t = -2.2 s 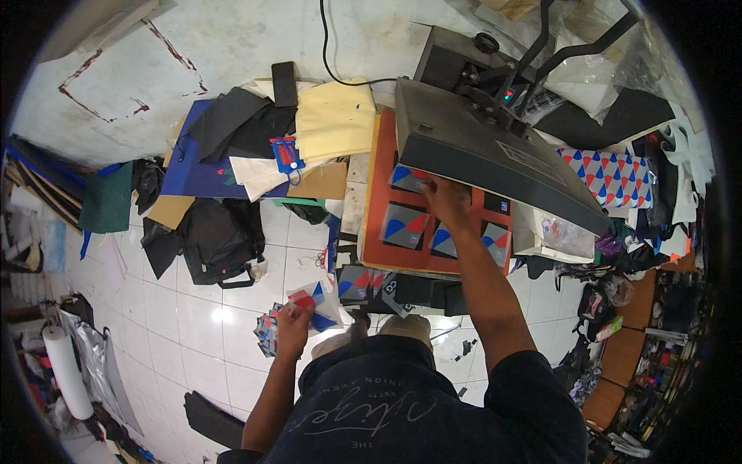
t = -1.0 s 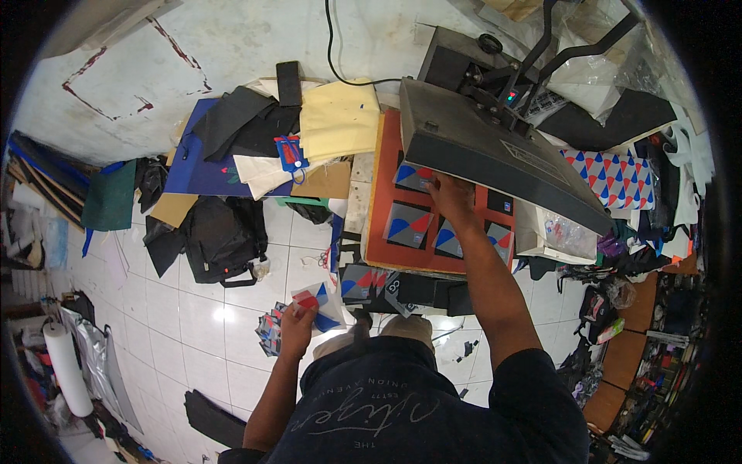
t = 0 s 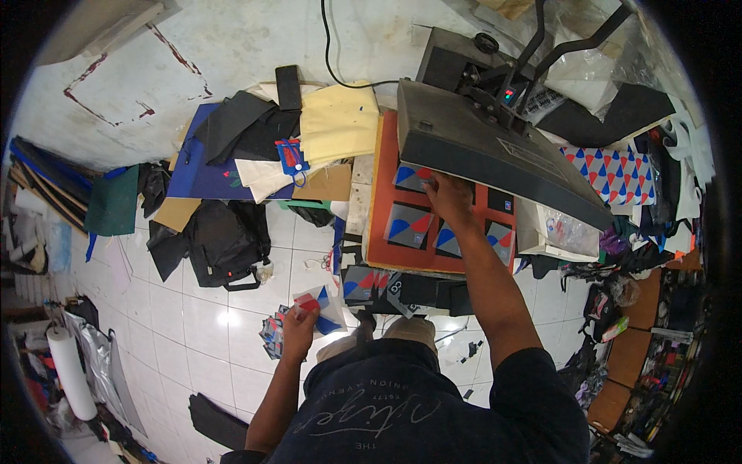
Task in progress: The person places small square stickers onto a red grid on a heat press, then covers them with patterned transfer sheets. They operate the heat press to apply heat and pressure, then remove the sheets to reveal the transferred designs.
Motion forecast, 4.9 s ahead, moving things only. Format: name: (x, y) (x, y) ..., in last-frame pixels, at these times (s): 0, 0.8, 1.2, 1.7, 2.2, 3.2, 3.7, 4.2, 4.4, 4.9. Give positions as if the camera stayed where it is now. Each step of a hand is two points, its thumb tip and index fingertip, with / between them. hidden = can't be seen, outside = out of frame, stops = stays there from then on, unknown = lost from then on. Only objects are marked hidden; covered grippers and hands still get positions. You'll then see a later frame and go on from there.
stack of patterned transfer sheets: (321, 309) (320, 312) (318, 312) (354, 295) (392, 300) (402, 321) (382, 328) (370, 323) stops
grey, red and blue transfer sheet: hidden hidden hidden hidden (416, 294) (448, 295) (455, 184) stops
left hand: (317, 310)/(316, 307) (317, 313)/(315, 309) (316, 313)/(315, 309) (355, 298)/(352, 290) (399, 302)/(392, 290) (403, 320)/(395, 309) (382, 327)/(375, 320) (371, 325)/(365, 318) stops
right hand: (427, 184)/(435, 169) (425, 183)/(434, 170) (430, 181)/(440, 172) (370, 313)/(369, 296) (433, 299)/(432, 293) (454, 286)/(450, 279) (464, 183)/(471, 183) (461, 200)/(468, 186) (458, 198)/(466, 183) (464, 196)/(472, 180)

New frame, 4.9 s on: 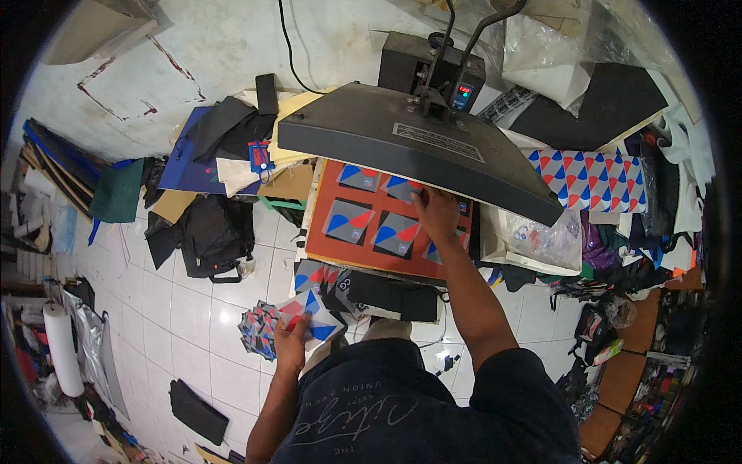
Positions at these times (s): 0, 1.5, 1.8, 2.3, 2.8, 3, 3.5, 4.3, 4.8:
stack of patterned transfer sheets: (308, 317) (310, 316) (308, 316) (307, 319) (308, 319) (309, 319) (309, 319) (307, 321) (322, 309)
left hand: (307, 316)/(305, 310) (308, 316)/(307, 311) (307, 316)/(306, 311) (306, 317)/(305, 313) (307, 317)/(305, 313) (306, 318)/(305, 313) (308, 318)/(305, 313) (307, 318)/(305, 315) (324, 310)/(322, 303)
right hand: (417, 197)/(427, 181) (417, 197)/(426, 183) (418, 197)/(428, 182) (417, 195)/(428, 181) (416, 196)/(427, 181) (417, 196)/(428, 180) (417, 197)/(427, 182) (415, 196)/(427, 181) (343, 327)/(351, 299)

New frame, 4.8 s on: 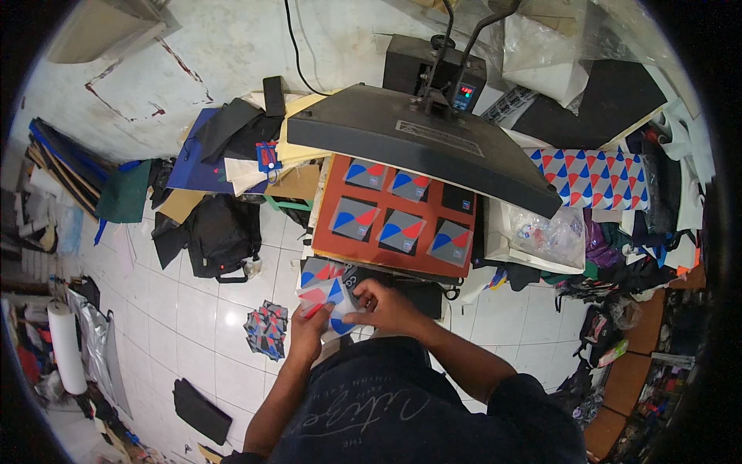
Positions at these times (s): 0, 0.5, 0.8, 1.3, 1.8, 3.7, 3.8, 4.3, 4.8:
stack of patterned transfer sheets: (328, 304) (358, 305) (360, 306) (365, 312) (355, 311) (340, 310) stops
grey, red and blue transfer sheet: hidden hidden (383, 310) (391, 319) (392, 294) (453, 198) stops
left hand: (330, 305)/(328, 298) (355, 309)/(353, 298) (364, 311)/(360, 300) (367, 315)/(366, 308) (364, 315)/(362, 306) (343, 315)/(339, 308) stops
right hand: (348, 321)/(357, 295) (383, 311)/(384, 309) (398, 312)/(397, 308) (402, 313)/(405, 303) (406, 302)/(407, 300) (461, 203)/(468, 195) stops

